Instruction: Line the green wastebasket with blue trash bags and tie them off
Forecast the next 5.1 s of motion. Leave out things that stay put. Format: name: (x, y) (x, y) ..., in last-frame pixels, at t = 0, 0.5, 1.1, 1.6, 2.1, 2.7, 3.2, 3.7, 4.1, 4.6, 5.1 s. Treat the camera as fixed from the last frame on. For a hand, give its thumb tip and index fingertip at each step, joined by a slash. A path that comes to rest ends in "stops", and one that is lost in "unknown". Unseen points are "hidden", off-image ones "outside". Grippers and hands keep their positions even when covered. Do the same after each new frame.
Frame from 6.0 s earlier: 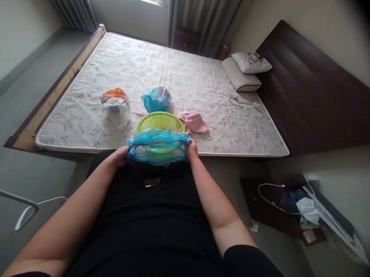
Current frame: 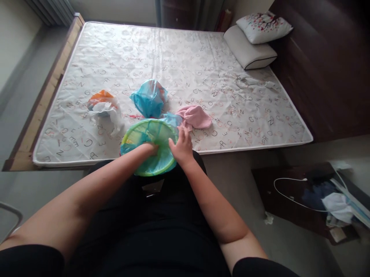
green plastic wastebasket: (150, 147) (155, 142) (151, 148) (150, 149) (150, 150) (151, 151) (148, 153) (141, 153) (151, 164) (139, 144) (141, 141)
blue trash bag with red drawstring: (151, 146) (155, 142) (151, 147) (150, 149) (148, 149) (149, 149) (149, 151) (155, 152) (156, 159) (147, 147) (144, 141)
right hand: (171, 137)/(177, 126) (181, 145)/(184, 139) (176, 149)/(179, 140) (174, 149)/(176, 139) (175, 149)/(177, 139) (174, 150)/(176, 140) (180, 143)/(178, 139) (189, 147)/(189, 147) (178, 159)/(178, 157) (186, 142)/(182, 141) (163, 149)/(166, 143)

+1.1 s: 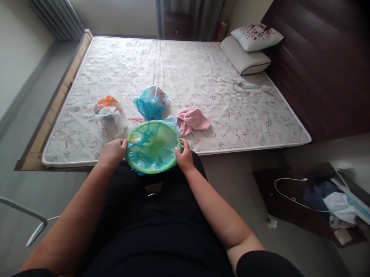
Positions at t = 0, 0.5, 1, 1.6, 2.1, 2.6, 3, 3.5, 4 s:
green plastic wastebasket: (153, 147) (152, 148) (152, 149) (153, 150) (150, 153) (144, 153) (152, 162) (141, 144) (143, 141)
blue trash bag with red drawstring: (153, 147) (152, 148) (150, 148) (151, 149) (151, 151) (156, 151) (157, 158) (149, 146) (147, 141)
left hand: (128, 141)/(128, 145) (139, 149)/(136, 151) unknown
right hand: (176, 148)/(179, 140) (174, 148)/(177, 139) (176, 149)/(178, 139) (175, 149)/(177, 140) (180, 143)/(179, 139) (188, 146)/(188, 147) (178, 157)/(178, 156) (185, 140)/(182, 140) (164, 147)/(167, 143)

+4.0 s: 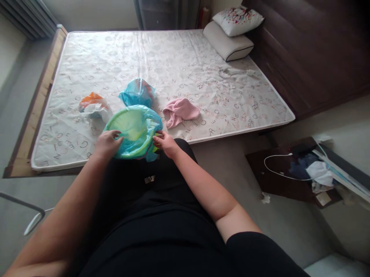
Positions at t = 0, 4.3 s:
left hand: (123, 139)/(121, 135) (120, 149)/(124, 149)
right hand: (152, 136)/(155, 133) (135, 132)/(136, 133)

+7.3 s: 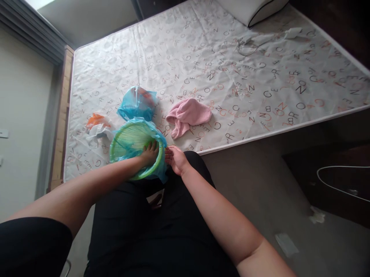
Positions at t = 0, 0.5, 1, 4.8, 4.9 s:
green plastic wastebasket: (136, 151) (137, 149) (124, 154) (57, 226) (61, 226)
blue trash bag with red drawstring: (139, 149) (141, 149) (127, 152) (138, 167) (137, 168)
clear bag of orange and white trash: (99, 128) (99, 128) (99, 128) (155, 150) (154, 151)
left hand: (158, 158)/(159, 147) (155, 144)/(152, 145) (98, 124)/(108, 130) (111, 159)/(113, 164) (109, 159)/(113, 165)
right hand: (168, 148)/(168, 148) (168, 148)/(169, 149) (170, 149)/(169, 149) (154, 176)/(158, 164) (153, 173)/(157, 162)

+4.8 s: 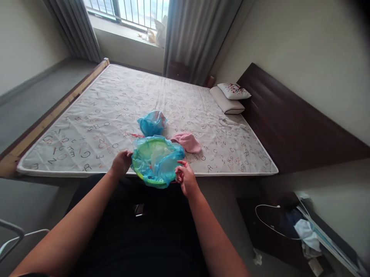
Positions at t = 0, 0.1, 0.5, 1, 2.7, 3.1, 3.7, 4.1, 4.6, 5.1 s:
green plastic wastebasket: (155, 162) (151, 164) (143, 171) (141, 178) (144, 188) stops
blue trash bag with red drawstring: (158, 162) (156, 163) (153, 168) (152, 172) (148, 169) (150, 174) (143, 176) (139, 178) (136, 173) (144, 172)
clear bag of orange and white trash: (157, 158) (155, 160) (153, 165) (153, 169) hidden hidden hidden hidden hidden hidden
left hand: (132, 150)/(130, 154) (128, 149)/(129, 156) (134, 166)/(132, 166) (126, 174)/(125, 173) (88, 161)/(97, 147) (102, 151)/(87, 130) (99, 145)/(75, 123) (94, 127)/(66, 97) (83, 88)/(26, 26) (130, 95)/(122, 55)
right hand: (178, 167)/(178, 162) (177, 166)/(177, 161) (174, 165)/(176, 157) (174, 170)/(175, 167) (172, 156)/(175, 155) (178, 146)/(180, 140) (199, 143)/(202, 139) (207, 131)/(210, 118) (223, 108)/(219, 81) (195, 88)/(194, 70)

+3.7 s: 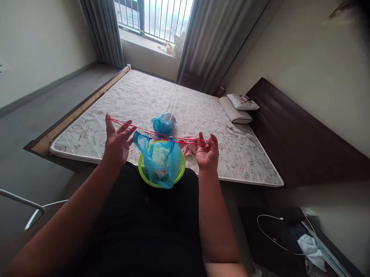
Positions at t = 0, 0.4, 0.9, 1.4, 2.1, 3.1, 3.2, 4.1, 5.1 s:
blue trash bag with red drawstring: (161, 160) (160, 158) (161, 151) (166, 153) (169, 165) (171, 165) (171, 164) (168, 169) (163, 172)
left hand: (131, 130)/(115, 112) (135, 114)/(117, 91) (141, 85)/(113, 45) (166, 93)/(164, 65) (176, 147)/(181, 137) (172, 151)/(171, 153) (170, 149)/(170, 151) (166, 150)/(163, 154) (165, 149)/(166, 153)
right hand: (210, 139)/(212, 136) (218, 127)/(222, 117) (233, 108)/(231, 88) (214, 91)/(213, 79) (191, 117)/(193, 124) (174, 152)/(174, 149) (177, 148)/(179, 150) (169, 157)/(168, 150) (171, 137)/(171, 140)

